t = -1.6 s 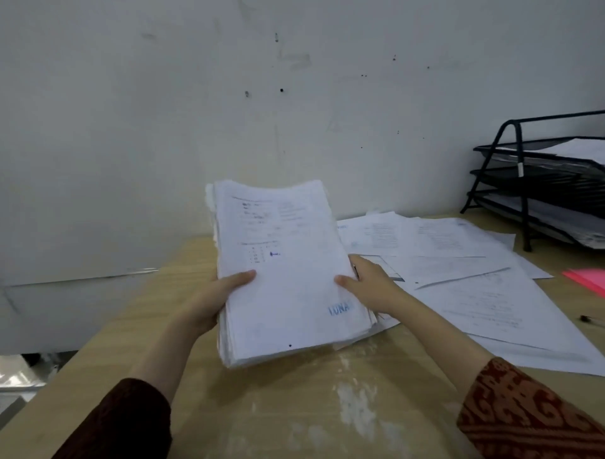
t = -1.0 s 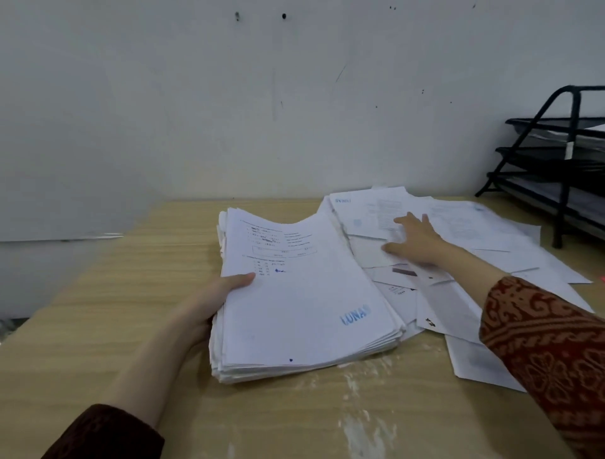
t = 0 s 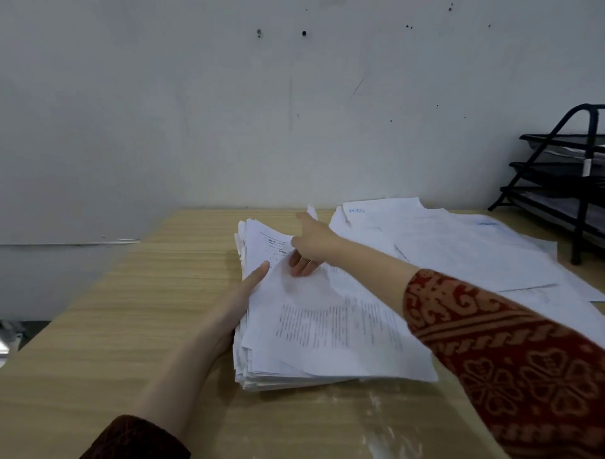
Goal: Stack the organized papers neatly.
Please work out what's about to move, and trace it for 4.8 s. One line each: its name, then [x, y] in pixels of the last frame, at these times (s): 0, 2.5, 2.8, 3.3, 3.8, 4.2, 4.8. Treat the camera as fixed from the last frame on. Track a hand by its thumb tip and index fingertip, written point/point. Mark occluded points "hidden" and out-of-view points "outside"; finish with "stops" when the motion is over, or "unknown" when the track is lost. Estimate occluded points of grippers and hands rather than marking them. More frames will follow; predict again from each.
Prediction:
thick stack of white papers: [302, 312] [313, 320] [305, 315] [311, 317] [315, 314] [315, 312] [309, 307]
white sheet with typed paragraphs: [336, 317] [319, 328] [269, 315] hidden hidden hidden hidden
white worksheet with small table: [468, 256] [357, 249] [352, 291] [325, 315] [329, 315] [328, 312] [306, 283]
white worksheet stamped LUNAS: [388, 218] [388, 218] [388, 218] [388, 218] [422, 219] [438, 191] [387, 340]
left hand: [270, 261]/[286, 274] [264, 289]/[276, 300] [264, 276]/[275, 289] [268, 288]/[271, 293] [269, 291]/[273, 294] [269, 292]/[273, 294] [273, 288]/[278, 293]
right hand: [302, 241]/[296, 218] [410, 240]/[402, 228] [384, 250]/[377, 243] [441, 267]/[468, 257] [480, 241]/[471, 228] [502, 239]/[494, 227] [407, 249]/[396, 242]

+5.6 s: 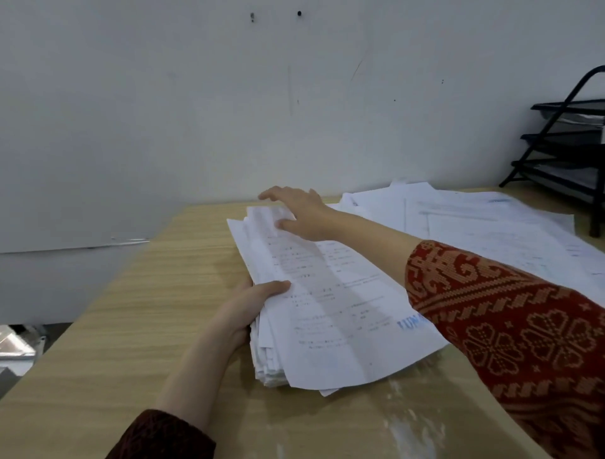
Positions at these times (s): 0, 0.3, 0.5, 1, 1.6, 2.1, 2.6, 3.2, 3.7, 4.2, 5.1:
thick stack of white papers: [326, 301] [327, 302] [325, 298] [322, 301] [328, 308] [337, 305] [336, 304] [342, 301] [343, 297] [336, 257] [343, 211]
white worksheet stamped LUNAS: [340, 303] [335, 299] [335, 296] [330, 297] [335, 328] [346, 309] [347, 304] [344, 360] hidden hidden hidden
white worksheet with boxed text: [509, 302] [509, 302] [509, 302] [509, 313] [381, 272] [370, 177] [406, 162] [357, 252] [358, 291] [356, 278] [343, 224]
left hand: [291, 284]/[286, 275] [288, 287]/[286, 276] [289, 286]/[287, 276] [289, 288]/[287, 277] [289, 289]/[287, 288] [290, 287]/[289, 277] [294, 289]/[289, 281] [291, 286]/[283, 292] [287, 267]/[290, 276] [295, 259]/[282, 242] [297, 168]/[251, 138]
right hand: [277, 221]/[263, 201] [410, 262]/[416, 221] [458, 313]/[458, 254] [472, 309]/[475, 308] [367, 223]/[354, 216] [348, 123]/[351, 117] [381, 46]/[378, 46] [382, 158]/[380, 159] [369, 200]/[367, 203] [379, 209]/[378, 194] [423, 134]/[435, 102]

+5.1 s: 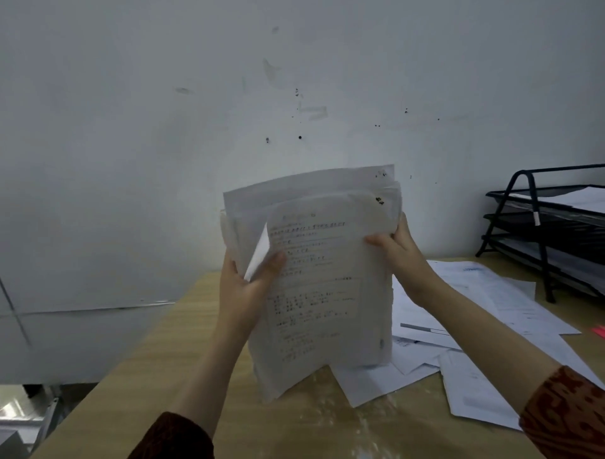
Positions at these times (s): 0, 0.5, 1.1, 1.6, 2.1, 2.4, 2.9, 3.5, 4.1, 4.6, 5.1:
thick stack of white papers: [317, 279] [315, 285] [320, 277] [318, 281] [313, 279] [312, 299] [307, 355] [310, 354] [296, 358] [315, 349] [313, 351]
white worksheet with boxed text: [320, 289] [315, 286] [320, 282] [318, 283] [315, 281] [313, 299] [310, 350] [310, 352] [292, 380] hidden hidden
white sheet with dark header bar: [449, 303] [449, 303] [449, 303] [449, 303] [449, 303] [449, 303] [441, 309] [394, 336] [347, 347] [323, 345] [311, 343]
left hand: [284, 253]/[259, 232] [284, 271]/[262, 262] [358, 197]/[325, 136] [294, 265]/[214, 229] [289, 280]/[281, 271] [280, 285]/[276, 282] [277, 329]/[269, 331] [271, 325]/[264, 329] [248, 299]/[273, 311] [276, 327]/[271, 325] [269, 325]/[267, 330]
right hand: [367, 230]/[375, 209] [362, 269]/[365, 259] [357, 260]/[356, 247] [359, 265]/[353, 257] [360, 323]/[364, 300] [371, 315]/[368, 318] [423, 325]/[422, 340] [312, 285]/[313, 288] [299, 287]/[303, 286] [322, 279]/[328, 275] [378, 328]/[397, 297]

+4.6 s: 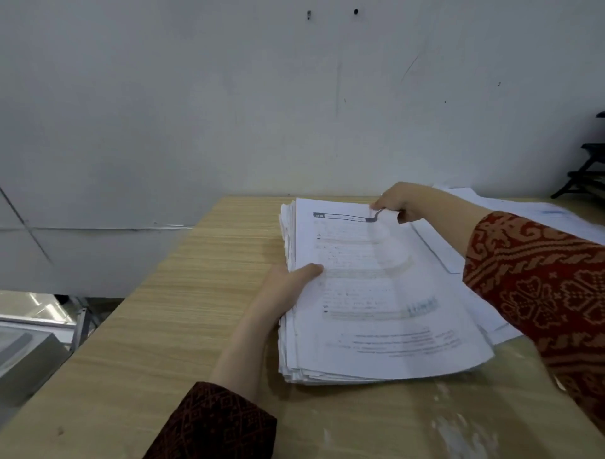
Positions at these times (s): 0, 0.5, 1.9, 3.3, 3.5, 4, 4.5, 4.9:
thick stack of white papers: [369, 293] [361, 294] [359, 301] [364, 301] [357, 298] stops
white sheet with dark header bar: [378, 289] [370, 288] [365, 244] hidden hidden hidden hidden hidden
mostly blank stamped sheet with short list: hidden [481, 246] [394, 331] [364, 282] [365, 279] [362, 280] [360, 279] [327, 270]
mostly blank sheet stamped APPROVED: hidden hidden hidden [517, 261] [517, 261] [528, 238] [504, 207] [476, 347]
left hand: [321, 265]/[313, 261] [310, 261]/[305, 266] [338, 258]/[326, 269] [321, 273]/[318, 270] [314, 271]/[311, 272] [313, 271]/[308, 275] [315, 271]/[304, 275] [312, 265]/[306, 273]
right hand: [372, 211]/[378, 207] [442, 274]/[462, 238] [472, 261]/[505, 269] [417, 229]/[415, 247] [430, 278]/[444, 246] [517, 233]/[509, 234] [526, 221]/[509, 215] [459, 265]/[455, 259]

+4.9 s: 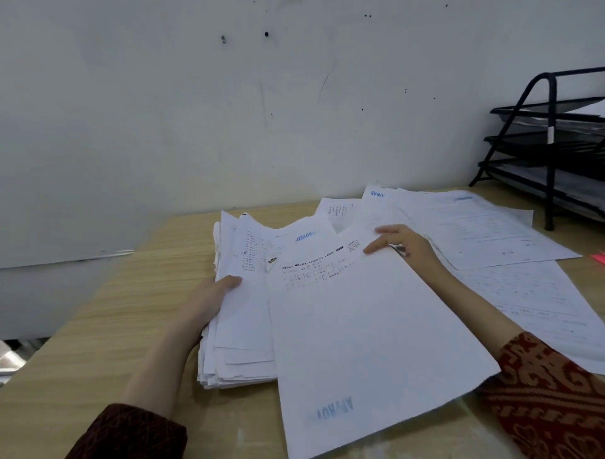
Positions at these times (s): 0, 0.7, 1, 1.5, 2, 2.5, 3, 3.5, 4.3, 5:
mostly blank stamped sheet with short list: [255, 279] [246, 288] hidden hidden hidden hidden hidden hidden hidden hidden
mostly blank sheet stamped APPROVED: [364, 331] [331, 280] [300, 291] [297, 292] [292, 289] [271, 298] [263, 303] hidden hidden hidden
lined worksheet stamped APPROVED: [487, 229] [487, 229] [487, 229] [480, 228] [412, 255] [361, 247] [325, 240] [303, 294] [291, 294] [278, 295]
densely written sheet with page number: hidden hidden hidden hidden hidden hidden hidden [431, 231] [441, 232] [364, 248]
left hand: [240, 276]/[239, 284] [245, 268]/[243, 281] [250, 280]/[245, 284] [244, 282]/[242, 285] [245, 280]/[245, 283] [243, 281]/[244, 281] [243, 283]/[243, 280] [245, 267]/[244, 275] [254, 284]/[248, 280] [253, 284]/[249, 279]
right hand: [373, 258]/[364, 254] [378, 248]/[378, 236] [364, 242]/[365, 246] [449, 247]/[456, 249] [388, 206]/[364, 214] [298, 177]/[305, 182] [336, 156]/[342, 166] [357, 218]/[359, 224] [398, 236]/[400, 246] [275, 219]/[283, 239]

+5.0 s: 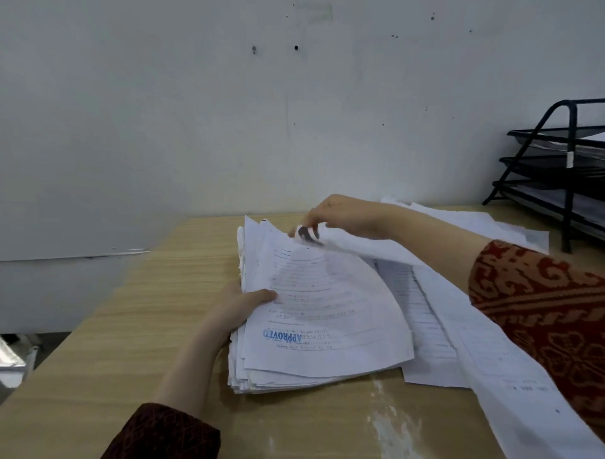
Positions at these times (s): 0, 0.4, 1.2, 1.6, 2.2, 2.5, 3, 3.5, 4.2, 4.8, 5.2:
lined worksheet stamped APPROVED: [317, 303] [293, 348] [295, 304] [266, 280] hidden hidden hidden hidden hidden hidden hidden
densely written sheet with page number: [397, 260] [355, 303] [403, 281] [350, 301] [308, 306] [310, 303] [314, 305] [306, 312] [260, 327] hidden hidden
white worksheet with two answer columns: [515, 379] [515, 379] [515, 379] [515, 379] [515, 379] [515, 379] [544, 346] [395, 287] [358, 330] [329, 311] [329, 314]
typed sheet stamped LUNAS: [425, 326] [425, 326] [425, 326] [425, 326] [425, 326] [425, 326] [425, 326] [425, 326] [425, 326] [425, 326] [466, 312]
left hand: [277, 290]/[272, 285] [272, 284]/[268, 286] [270, 285]/[268, 281] [269, 282]/[267, 282] [273, 273]/[271, 282] [273, 287]/[268, 284] stops
right hand: [305, 227]/[312, 247] [300, 225]/[296, 231] [374, 215]/[366, 216] [394, 247]/[378, 241] [338, 236]/[324, 223] [370, 243]/[371, 231] [432, 254]/[429, 258] [379, 305]/[377, 315] [404, 294]/[402, 294] [442, 274]/[471, 261] [485, 271]/[497, 262]

